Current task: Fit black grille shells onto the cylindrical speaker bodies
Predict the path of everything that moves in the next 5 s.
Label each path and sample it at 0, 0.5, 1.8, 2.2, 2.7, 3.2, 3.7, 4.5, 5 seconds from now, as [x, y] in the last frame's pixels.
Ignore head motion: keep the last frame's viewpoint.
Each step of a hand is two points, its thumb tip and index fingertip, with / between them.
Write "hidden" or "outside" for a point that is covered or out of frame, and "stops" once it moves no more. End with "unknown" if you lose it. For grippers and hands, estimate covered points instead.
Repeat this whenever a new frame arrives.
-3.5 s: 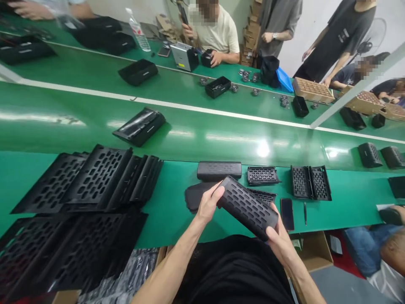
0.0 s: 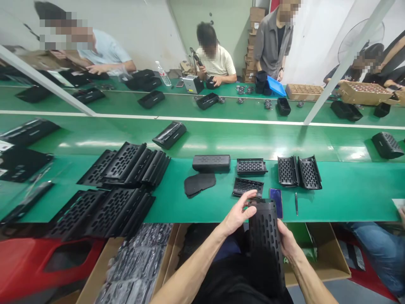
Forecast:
black speaker with fitted grille: [265, 245] [263, 247] [251, 217] [250, 227] [248, 229] [242, 213] [240, 202] hidden hidden
left hand: [257, 209]/[261, 197] [259, 206]/[263, 203] [234, 196]/[231, 200] [224, 232]/[222, 202] [223, 233]/[223, 210] [216, 209]/[222, 192] [217, 191]/[226, 180] unknown

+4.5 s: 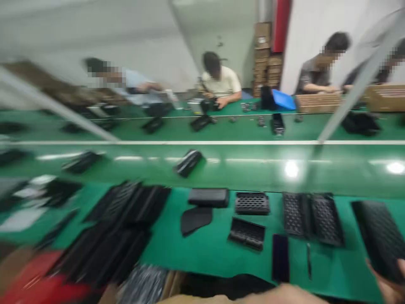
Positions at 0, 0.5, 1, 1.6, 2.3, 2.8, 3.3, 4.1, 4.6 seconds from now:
black perforated grille shell: [247, 233] [247, 233] [247, 233] [247, 233] [243, 237] [236, 239] [231, 239] [228, 236] [226, 234]
black mesh fabric sheet: [196, 220] [196, 220] [195, 221] [243, 237] [241, 238] [234, 239] [229, 239] [225, 235] [223, 233]

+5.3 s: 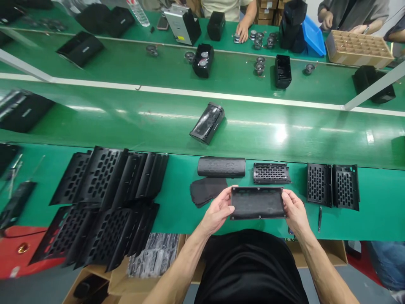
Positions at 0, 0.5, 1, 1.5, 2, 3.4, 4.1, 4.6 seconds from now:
black cylindrical speaker body: [207, 123] [207, 123] [207, 123] [207, 123] [210, 118] [219, 195] [221, 188] [233, 188]
black perforated grille shell: [258, 203] [254, 204] [252, 197] [240, 191] [196, 179] [225, 193] [227, 183] hidden
black mesh fabric sheet: [258, 203] [254, 204] [252, 197] [239, 190] [194, 178] hidden hidden hidden
left hand: [235, 206]/[237, 186] [229, 203]/[235, 188] [229, 199]/[233, 183] [229, 171]/[243, 181] [180, 170]/[205, 166] [209, 190]/[236, 169] [212, 181]/[233, 159] [180, 170]/[194, 124]
right hand: [282, 191]/[279, 194] [279, 188]/[278, 189] [275, 182]/[275, 182] [250, 163]/[248, 167] [211, 118]/[209, 124] [235, 193]/[254, 149] [247, 191]/[259, 144] [266, 191]/[309, 147]

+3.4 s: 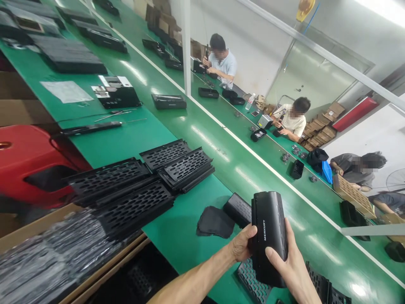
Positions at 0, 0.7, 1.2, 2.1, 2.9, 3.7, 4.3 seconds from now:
black cylindrical speaker body: [271, 236] [277, 232] [300, 235] [299, 237] [286, 246] [278, 251] [275, 298]
black perforated grille shell: [254, 239] [261, 232] hidden hidden hidden hidden [267, 295]
left hand: [257, 228]/[272, 225] [266, 224]/[275, 217] [268, 207]/[271, 185] [270, 218]/[275, 191] [269, 249]/[270, 210] [258, 227]/[253, 212] [260, 270]/[257, 246]
right hand: [269, 244]/[287, 219] [278, 248]/[293, 218] [297, 255]/[328, 241] [306, 258]/[318, 237] [284, 268]/[301, 233] [297, 262]/[296, 247] outside/[290, 300]

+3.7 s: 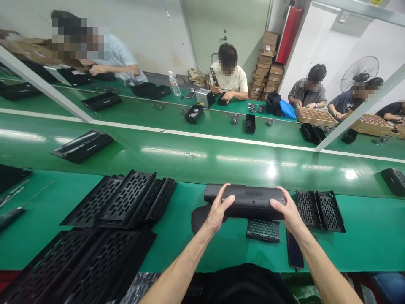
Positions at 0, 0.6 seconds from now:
black cylindrical speaker body: [254, 202] [267, 232]
left hand: [230, 195]/[228, 185] [250, 223]/[247, 206]
right hand: [272, 199]/[275, 186] [290, 233]/[288, 220]

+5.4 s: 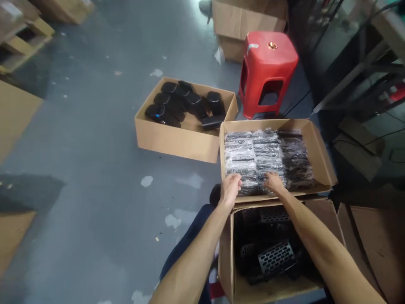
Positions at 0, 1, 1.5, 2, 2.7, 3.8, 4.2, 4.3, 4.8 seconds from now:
clear plastic bag: [270, 183] [271, 183] [283, 205] [295, 250] [297, 241] [322, 302] [293, 281] [295, 280] [300, 289]
bundle of black grille shells: [270, 183] [271, 183] [284, 200] [296, 253] hidden hidden [305, 291] [308, 290] outside
left hand: [242, 176]/[243, 179] [255, 182]/[255, 187] [271, 195]/[269, 189] [288, 213]/[292, 231] [283, 213]/[281, 231] outside/[331, 294] [292, 237]/[295, 246] [292, 235]/[294, 243] [291, 224]/[291, 227]
right hand: [267, 182]/[265, 178] [270, 179]/[269, 181] [282, 233]/[278, 224] [322, 249]/[311, 245] [310, 261]/[305, 255] outside [311, 286]/[305, 288] [315, 288]/[309, 292] [335, 295]/outside

